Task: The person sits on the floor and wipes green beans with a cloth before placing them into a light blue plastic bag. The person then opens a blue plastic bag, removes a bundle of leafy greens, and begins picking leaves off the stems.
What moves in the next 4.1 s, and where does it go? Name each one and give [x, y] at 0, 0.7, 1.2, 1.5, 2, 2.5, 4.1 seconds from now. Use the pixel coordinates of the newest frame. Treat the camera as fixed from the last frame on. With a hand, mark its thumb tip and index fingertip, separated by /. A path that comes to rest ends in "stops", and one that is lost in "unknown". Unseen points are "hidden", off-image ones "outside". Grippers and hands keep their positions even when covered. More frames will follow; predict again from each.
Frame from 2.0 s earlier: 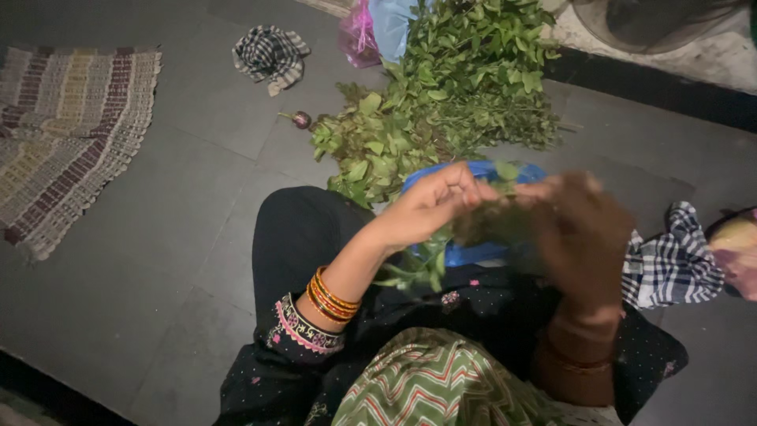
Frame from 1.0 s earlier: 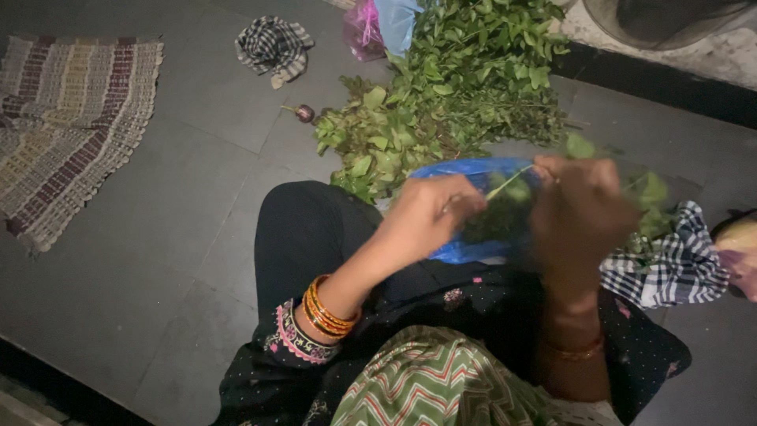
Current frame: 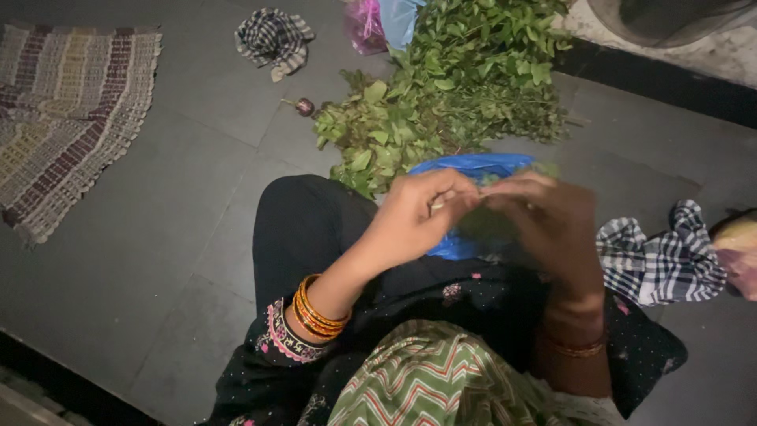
leafy green sprig: [532, 189] [554, 185] [541, 190] [551, 204] [637, 214] [582, 220] [690, 290]
thin woody stem: [471, 194] [455, 188] [460, 174] [406, 158] [260, 139] [271, 152] [271, 152]
left hand: [467, 199]/[472, 199] [461, 182]/[466, 183] [455, 180]/[459, 183] [414, 150]/[417, 150] [353, 100]/[348, 98] [351, 129]/[348, 122] [429, 212]/[425, 197]
right hand: [489, 196]/[485, 184] [468, 192]/[472, 188] [474, 203]/[465, 203] [502, 204]/[509, 205] [534, 196]/[525, 197] [599, 182]/[601, 171] [627, 186]/[638, 193]

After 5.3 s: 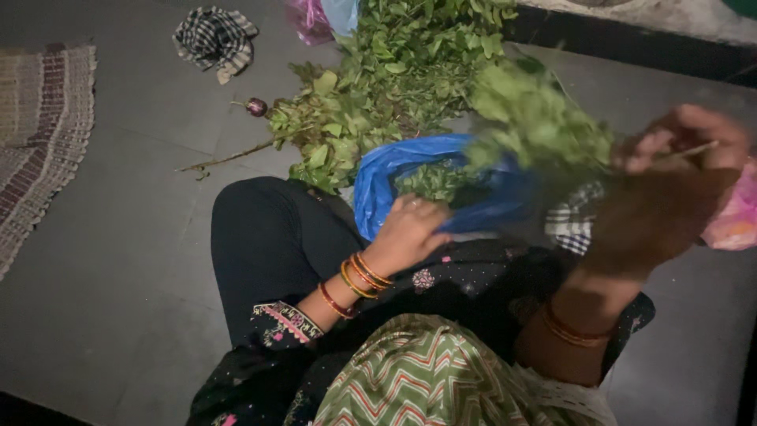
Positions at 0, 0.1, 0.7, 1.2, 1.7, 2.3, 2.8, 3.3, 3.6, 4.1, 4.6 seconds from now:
blue plastic bag: [444, 187] [438, 190] [418, 187] stops
leafy green sprig: [544, 124] [501, 122] [401, 172] [393, 225] [378, 212] [392, 231] [413, 225] [393, 228] [376, 248] [384, 215] [393, 231]
left hand: [448, 241]/[449, 215] [447, 220]/[444, 207] [444, 179]/[434, 151] [403, 182]/[401, 184] [374, 148]/[368, 159] [418, 174]/[418, 157] [380, 169]/[387, 155] [392, 173]/[394, 164] [395, 188]/[399, 186] [371, 153]/[369, 151] [398, 172]/[399, 170]
right hand: [690, 157]/[668, 121] [678, 154]/[657, 106] [446, 163]/[447, 134] [530, 116]/[518, 107] [440, 168]/[435, 147] [430, 158]/[429, 156] [451, 178]/[447, 157] [410, 170]/[407, 170] [489, 133]/[478, 130] [407, 192]/[398, 180] [416, 170]/[411, 166]

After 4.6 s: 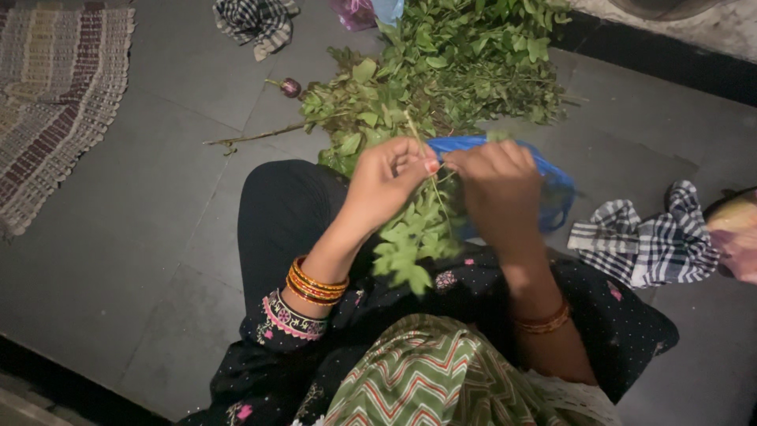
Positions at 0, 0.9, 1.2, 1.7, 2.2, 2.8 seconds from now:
leafy green sprig: [423, 225] [413, 210] [397, 243] [401, 226] [393, 257] [450, 221]
left hand: [434, 165]/[435, 162] [414, 146]/[425, 135] [427, 172]/[434, 171] [411, 147]/[408, 149] [443, 190]/[447, 183] [422, 162]/[419, 138]
right hand: [455, 165]/[451, 160] [435, 200]/[427, 183] [479, 148]/[485, 153] [447, 185]/[439, 160] [504, 141]/[507, 131] [424, 198]/[428, 166]

